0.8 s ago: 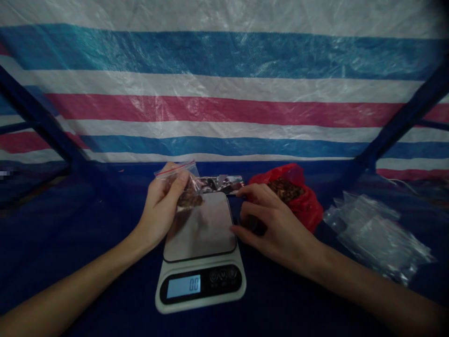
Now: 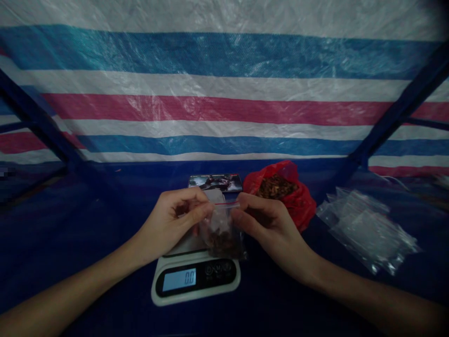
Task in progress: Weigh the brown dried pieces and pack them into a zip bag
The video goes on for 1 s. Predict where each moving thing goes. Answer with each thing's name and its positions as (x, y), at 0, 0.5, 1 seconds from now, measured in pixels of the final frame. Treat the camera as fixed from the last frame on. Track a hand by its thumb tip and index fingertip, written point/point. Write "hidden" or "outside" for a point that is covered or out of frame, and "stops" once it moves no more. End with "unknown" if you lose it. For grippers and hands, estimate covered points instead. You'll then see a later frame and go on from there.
left hand: (216, 205)/(209, 220) (213, 201)/(211, 209) (222, 208)/(222, 218)
right hand: (229, 211)/(236, 230) (232, 202)/(234, 219) (221, 213)/(217, 227)

